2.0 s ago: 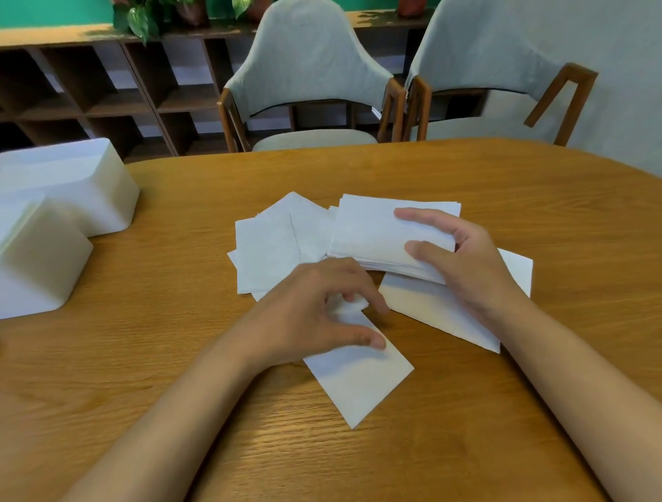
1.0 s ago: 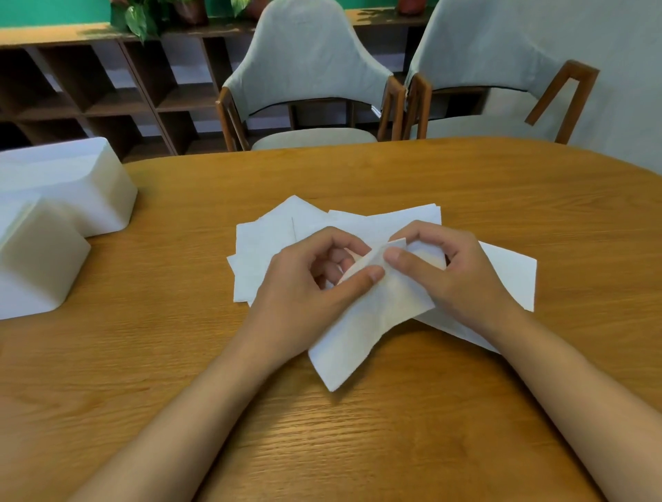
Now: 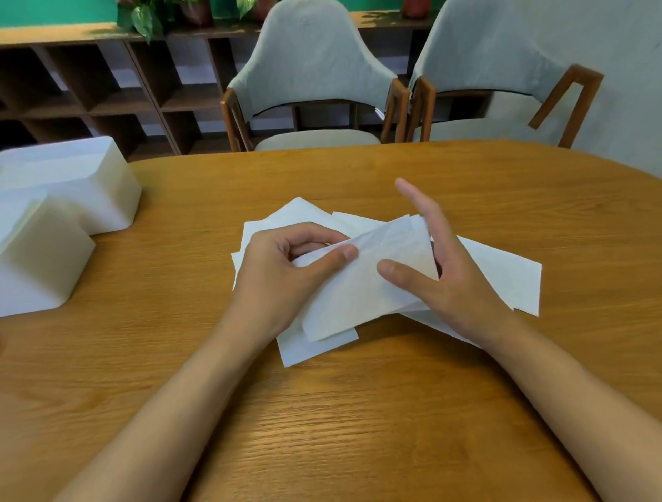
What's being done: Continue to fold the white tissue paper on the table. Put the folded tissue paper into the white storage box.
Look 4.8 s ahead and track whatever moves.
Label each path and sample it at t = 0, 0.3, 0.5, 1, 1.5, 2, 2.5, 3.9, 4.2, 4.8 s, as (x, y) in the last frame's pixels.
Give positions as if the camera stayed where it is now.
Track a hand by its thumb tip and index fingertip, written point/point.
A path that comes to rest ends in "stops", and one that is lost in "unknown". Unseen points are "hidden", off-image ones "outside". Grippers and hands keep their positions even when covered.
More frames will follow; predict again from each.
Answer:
stack of white tissues: (398, 264) (388, 274) (381, 275) (368, 261) (364, 251) (371, 260) (369, 264) (26, 138) (32, 147) (42, 163)
left hand: (349, 251)/(347, 248) (351, 255)/(350, 253) (353, 254)/(353, 252) (331, 219)/(326, 201) (341, 255)/(323, 197) (350, 260)/(368, 232) (356, 275)/(354, 226) outside outside (13, 171)/(11, 157)
right hand: (380, 266)/(396, 188) (371, 275)/(386, 192) (371, 282)/(382, 197) (390, 255)/(405, 184) (382, 265)/(384, 194) (388, 250)/(380, 205) (381, 278)/(379, 224) (62, 138)/(85, 109) (57, 141)/(78, 115) (62, 164)/(76, 136)

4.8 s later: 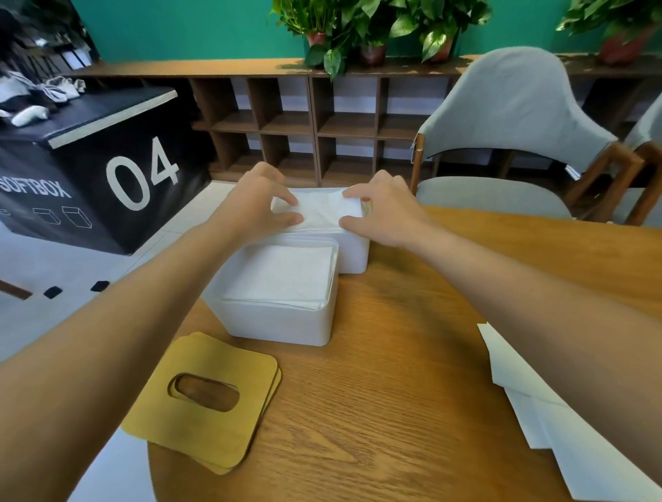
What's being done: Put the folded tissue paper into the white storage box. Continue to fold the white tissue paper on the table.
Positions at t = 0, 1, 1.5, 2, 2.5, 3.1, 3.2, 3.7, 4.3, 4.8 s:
bundle of white tissues: (542, 351) (542, 351) (542, 351) (542, 351) (571, 393) (608, 380) (622, 364) (619, 399) outside outside
white tissue sheet: hidden hidden (567, 456) (567, 456) (567, 456) (567, 456) (567, 456) (567, 456) (567, 456) (641, 474)
left hand: (302, 215)/(296, 201) (302, 219)/(307, 196) (512, 287)/(512, 277) (598, 428)/(578, 345) (594, 450)/(569, 358) (614, 402)/(608, 371) (580, 362)/(585, 358) (588, 372)/(582, 338) (571, 432)/(612, 426) (618, 430)/(617, 433)
right hand: (341, 215)/(346, 189) (358, 214)/(362, 189) (556, 283)/(548, 253) (622, 402)/(607, 365) (625, 397)/(614, 365) outside/(651, 381) outside outside outside outside

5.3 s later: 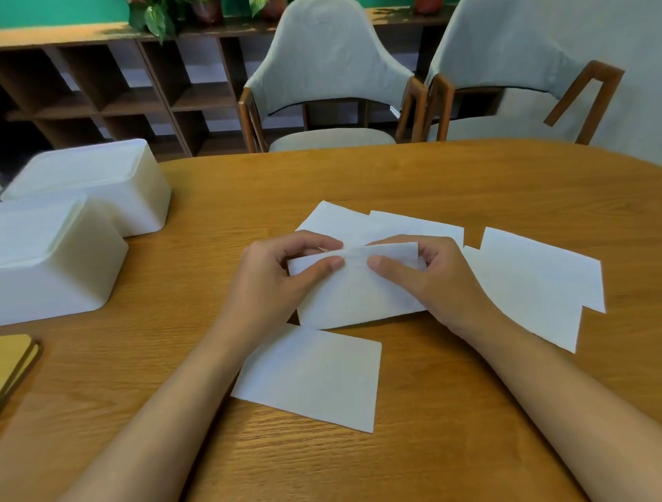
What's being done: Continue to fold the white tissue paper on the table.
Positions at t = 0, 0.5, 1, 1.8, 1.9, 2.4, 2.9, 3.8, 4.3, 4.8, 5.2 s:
bundle of white tissues: hidden hidden hidden (378, 254) (378, 254) (360, 262) (386, 257) (355, 281) (368, 266) (413, 238) (420, 229)
white tissue sheet: (312, 375) (312, 375) (312, 375) (312, 375) (312, 375) (336, 342) (335, 307) hidden hidden hidden hidden
white tissue sheet: (333, 223) (333, 223) (333, 223) (333, 223) (333, 223) (333, 223) (333, 223) (333, 223) (333, 223) (359, 250) (413, 265)
left hand: (335, 260)/(335, 249) (330, 252)/(329, 244) (331, 251)/(331, 245) (348, 307)/(331, 274) (351, 340)/(336, 306) (350, 310)/(340, 303) (338, 277)/(332, 246) (332, 258)/(331, 249) (324, 247)/(328, 228) (340, 264)/(348, 249) (346, 270)/(343, 270)
right hand: (372, 256)/(373, 250) (360, 262)/(376, 196) (356, 270)/(357, 209) (399, 245)/(380, 230) (400, 244)/(382, 228) (378, 240)/(367, 237) (364, 270)/(361, 242) (366, 266)/(367, 212) (387, 257)/(374, 236) (442, 243)/(432, 218) (451, 224)/(441, 203)

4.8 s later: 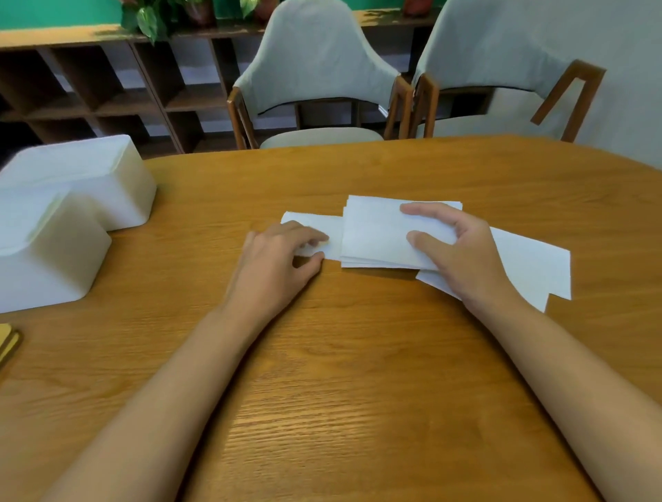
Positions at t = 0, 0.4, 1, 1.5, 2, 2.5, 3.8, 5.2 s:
bundle of white tissues: (393, 232) (403, 219) (392, 232) (386, 251) (350, 271) (370, 243) (388, 261) (376, 262)
white tissue sheet: (316, 232) (351, 244) (330, 256) (342, 259) hidden hidden hidden hidden
white tissue sheet: (379, 216) (379, 216) (379, 216) (379, 216) (379, 216) (379, 216) (340, 269) hidden
left hand: (317, 255)/(325, 241) (320, 260)/(318, 260) (326, 243)/(327, 229) (336, 248)/(327, 221) (337, 242)/(328, 220) (327, 251)/(314, 208) (329, 249)/(328, 236) (337, 241)/(333, 218)
right hand: (414, 233)/(403, 209) (423, 215)/(413, 194) (378, 253)/(368, 221) (364, 262)/(359, 227) (363, 259)/(365, 194) (391, 240)/(376, 218) (377, 249)/(373, 241) (401, 254)/(381, 236)

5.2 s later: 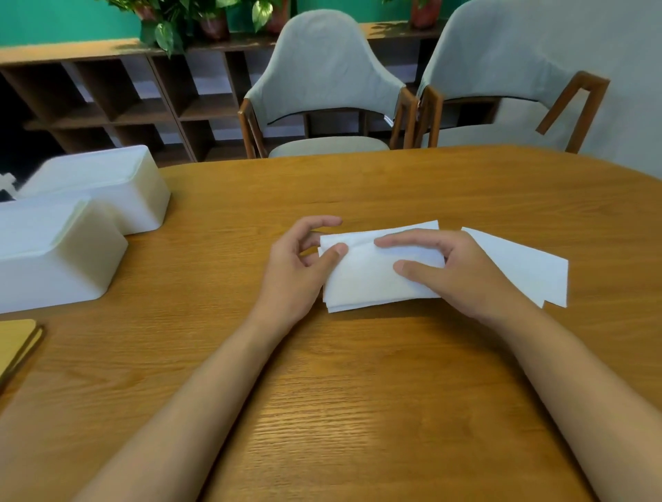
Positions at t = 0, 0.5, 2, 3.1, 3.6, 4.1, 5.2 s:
bundle of white tissues: (374, 267) (487, 235) (462, 258) (460, 254) (480, 231) (472, 242) (452, 270)
white tissue sheet: (528, 290) (528, 290) (464, 259) hidden hidden hidden hidden
white tissue sheet: (525, 262) (525, 262) (525, 262) (525, 262) (525, 262) (475, 285) hidden
left hand: (338, 247)/(335, 225) (450, 295)/(446, 268) (423, 250)/(422, 227) (429, 249)/(415, 212) (458, 308)/(450, 279) (440, 282)/(438, 281) (428, 259)/(427, 239)
right hand: (398, 259)/(379, 243) (509, 236)/(497, 215) (475, 256)/(467, 224) (479, 251)/(469, 225) (497, 236)/(488, 212) (496, 224)/(474, 226) (464, 261)/(474, 195)

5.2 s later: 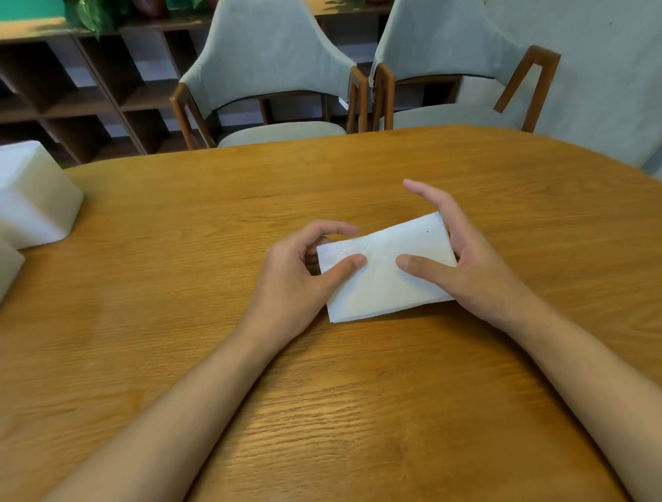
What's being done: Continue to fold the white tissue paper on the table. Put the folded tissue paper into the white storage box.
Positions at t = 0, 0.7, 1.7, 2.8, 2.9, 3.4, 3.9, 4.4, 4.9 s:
bundle of white tissues: (385, 269) (384, 253) (333, 243) outside outside outside outside outside outside
left hand: (361, 258)/(358, 236) (353, 259)/(362, 218) (320, 259)/(320, 208) outside outside outside outside outside (181, 55)/(191, 37)
right hand: (397, 258)/(403, 184) (403, 251)/(392, 211) (359, 272)/(357, 212) outside outside outside outside/(12, 163) outside (260, 74)/(269, 49)

